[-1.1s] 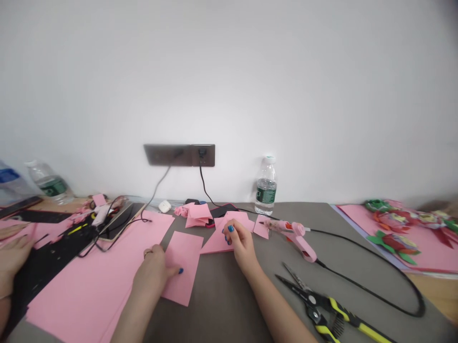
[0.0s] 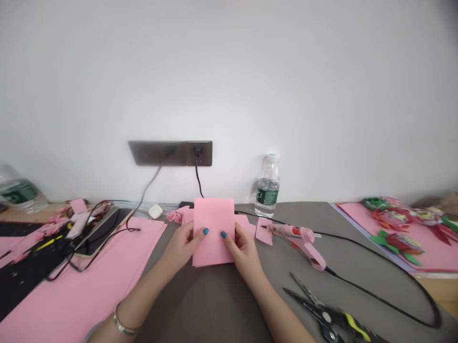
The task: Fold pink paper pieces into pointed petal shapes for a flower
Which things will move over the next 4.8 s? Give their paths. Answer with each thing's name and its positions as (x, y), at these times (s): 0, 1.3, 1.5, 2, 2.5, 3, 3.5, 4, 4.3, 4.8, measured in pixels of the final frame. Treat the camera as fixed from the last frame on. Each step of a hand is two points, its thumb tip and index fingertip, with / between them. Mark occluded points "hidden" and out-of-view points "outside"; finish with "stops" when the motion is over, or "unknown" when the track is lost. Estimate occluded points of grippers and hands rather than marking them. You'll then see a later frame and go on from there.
pink paper piece for folding: (214, 232) (217, 252) (217, 252) (216, 252) (221, 269) (224, 273) (209, 244) (212, 249) (205, 256) (200, 269)
left hand: (208, 230)/(207, 234) (216, 250)/(208, 266) (214, 248)/(209, 267) (213, 248)/(210, 268) (217, 254)/(204, 273) (218, 261)/(202, 277) (202, 237)/(200, 256) (206, 241)/(203, 261) (198, 232)/(197, 246) (200, 235)/(207, 244)
right hand: (222, 231)/(218, 232) (219, 237)/(215, 245) (220, 239)/(212, 235) (219, 241)/(213, 224) (220, 234)/(213, 239) (225, 232)/(223, 242) (218, 236)/(215, 237) (217, 235)/(220, 240) (210, 243)/(217, 248) (203, 259)/(215, 270)

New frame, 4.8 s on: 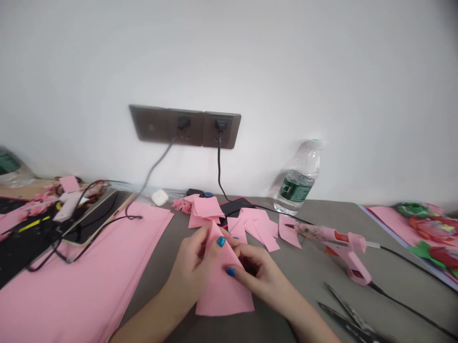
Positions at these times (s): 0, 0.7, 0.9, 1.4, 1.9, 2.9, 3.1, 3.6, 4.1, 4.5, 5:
pink paper piece for folding: (221, 278) (240, 299) (241, 302) (244, 305) (246, 309) (240, 334) outside outside outside outside (247, 338)
stack of large pink sheets: (89, 282) (89, 282) (89, 282) (89, 282) (89, 282) (89, 282) (89, 282) (75, 289) (83, 275) (76, 291) (71, 296)
left hand: (223, 234)/(228, 245) (250, 260)/(248, 266) (246, 254)/(252, 264) (244, 265)/(254, 276) (244, 267)/(259, 272) (236, 269)/(236, 287) (203, 278)/(219, 279) (146, 338)/(145, 289) (153, 339)/(149, 286) (160, 338)/(156, 284) (133, 330)/(144, 282)
right hand: (226, 265)/(237, 277) (241, 249)/(238, 251) (236, 253)/(227, 244) (238, 250)/(228, 249) (236, 254)/(227, 251) (238, 251)/(238, 256) (243, 252)/(241, 259) (241, 261)/(239, 265) (245, 262)/(244, 265) (242, 261)/(241, 266) (241, 253)/(234, 257)

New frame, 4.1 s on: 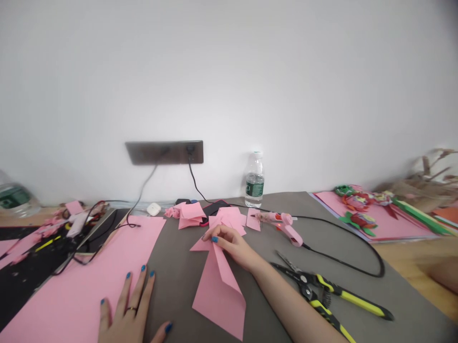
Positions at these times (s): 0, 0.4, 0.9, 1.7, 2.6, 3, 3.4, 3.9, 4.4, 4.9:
pink paper piece for folding: (220, 286) (219, 289) (219, 287) (219, 284) (219, 284) (218, 278) (217, 258) (222, 272) (224, 269) (218, 246)
stack of large pink sheets: (93, 286) (90, 297) (88, 297) (98, 298) (99, 294) (113, 267) stops
black smartphone: (99, 234) (99, 234) (99, 234) (127, 223) stops
left hand: (158, 313)/(152, 278) (163, 309)/(157, 274) (142, 302)/(148, 270) (129, 229)/(120, 222) (87, 300)/(52, 301) unknown
right hand: (212, 236)/(215, 242) (212, 238)/(214, 244) (213, 234)/(210, 240) (212, 233)/(214, 240) (212, 233)/(212, 240) (214, 228)/(216, 235) (211, 227)/(217, 236) (219, 222)/(223, 238) (217, 229)/(224, 241) (216, 231)/(226, 247)

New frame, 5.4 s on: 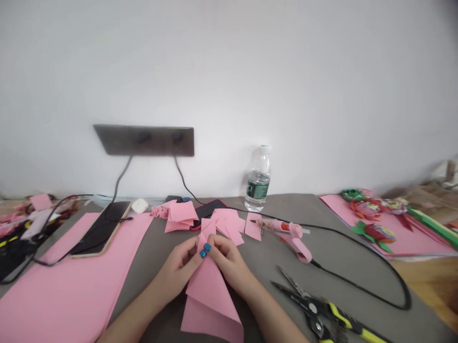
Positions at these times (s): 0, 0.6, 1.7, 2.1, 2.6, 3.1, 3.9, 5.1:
pink paper piece for folding: (210, 297) (205, 283) (198, 268) (203, 271) (208, 263) (198, 280) (208, 234) (195, 256)
pink hot glue gun: (290, 232) (290, 232) (290, 232) (290, 232) (290, 232) (291, 226) (339, 222) (319, 237)
small pink paper scrap: (253, 226) (253, 226) (253, 226) (253, 226) (253, 226) (253, 226) (273, 234) (273, 230)
left hand: (210, 246)/(208, 258) (204, 235)/(203, 250) (198, 223)/(198, 233) (203, 226)/(200, 237) (207, 230)/(197, 240) (223, 236)/(229, 244) (254, 238)/(257, 248) (233, 222)/(228, 207)
right hand: (204, 243)/(212, 257) (206, 238)/(214, 251) (199, 238)/(196, 254) (205, 237)/(207, 256) (287, 259)/(302, 284) (295, 242)/(286, 234) (350, 241)/(331, 239) (353, 321)/(341, 286)

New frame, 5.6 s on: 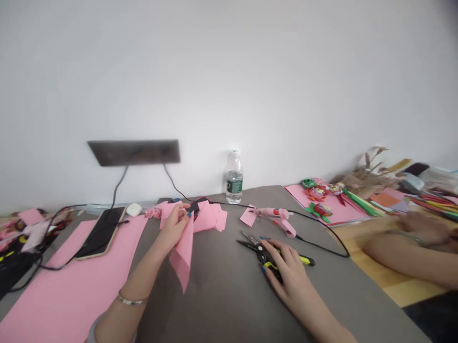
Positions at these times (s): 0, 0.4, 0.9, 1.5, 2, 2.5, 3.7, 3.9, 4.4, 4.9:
pink paper piece for folding: (182, 252) (191, 239) (196, 234) (203, 229) (202, 231) (205, 244) (205, 246) stops
left hand: (189, 212)/(190, 208) (179, 214)/(176, 212) (189, 217)/(190, 220) (198, 226)/(200, 236) (197, 228)/(204, 233) (199, 232)/(192, 246) (202, 233)/(193, 249) (201, 232)/(196, 248) (202, 233)/(196, 250) (199, 229)/(192, 246)
right hand: (267, 264)/(257, 243) (195, 223)/(193, 222) (197, 218)/(197, 225) (206, 216)/(204, 213) (205, 221)/(202, 208) (202, 217)/(211, 231) (204, 216)/(215, 233) (203, 217)/(211, 233) (199, 221)/(207, 238) (207, 213)/(210, 228)

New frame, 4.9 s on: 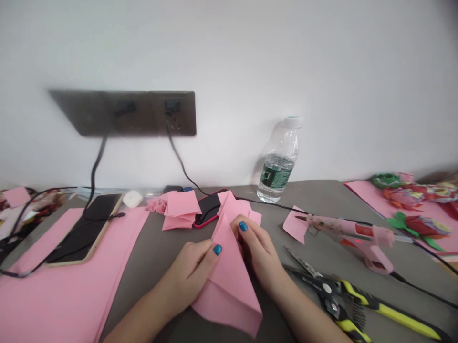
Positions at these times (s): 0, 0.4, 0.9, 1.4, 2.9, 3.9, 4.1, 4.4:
pink paper piece for folding: (228, 284) (210, 245) (210, 247) (208, 243) (225, 304) (223, 295) stops
left hand: (220, 244)/(208, 269) (199, 227)/(194, 250) (192, 224)/(189, 248) (193, 222)/(186, 246) (226, 259)/(220, 284) (218, 244)/(221, 265) (217, 247)/(223, 264) (217, 249)/(220, 266)
right hand: (236, 221)/(238, 243) (219, 232)/(219, 238) (223, 227)/(232, 241) (226, 223)/(229, 230) (221, 239)/(221, 247) (217, 237)/(224, 247) (217, 236)/(224, 247) (216, 238)/(227, 250)

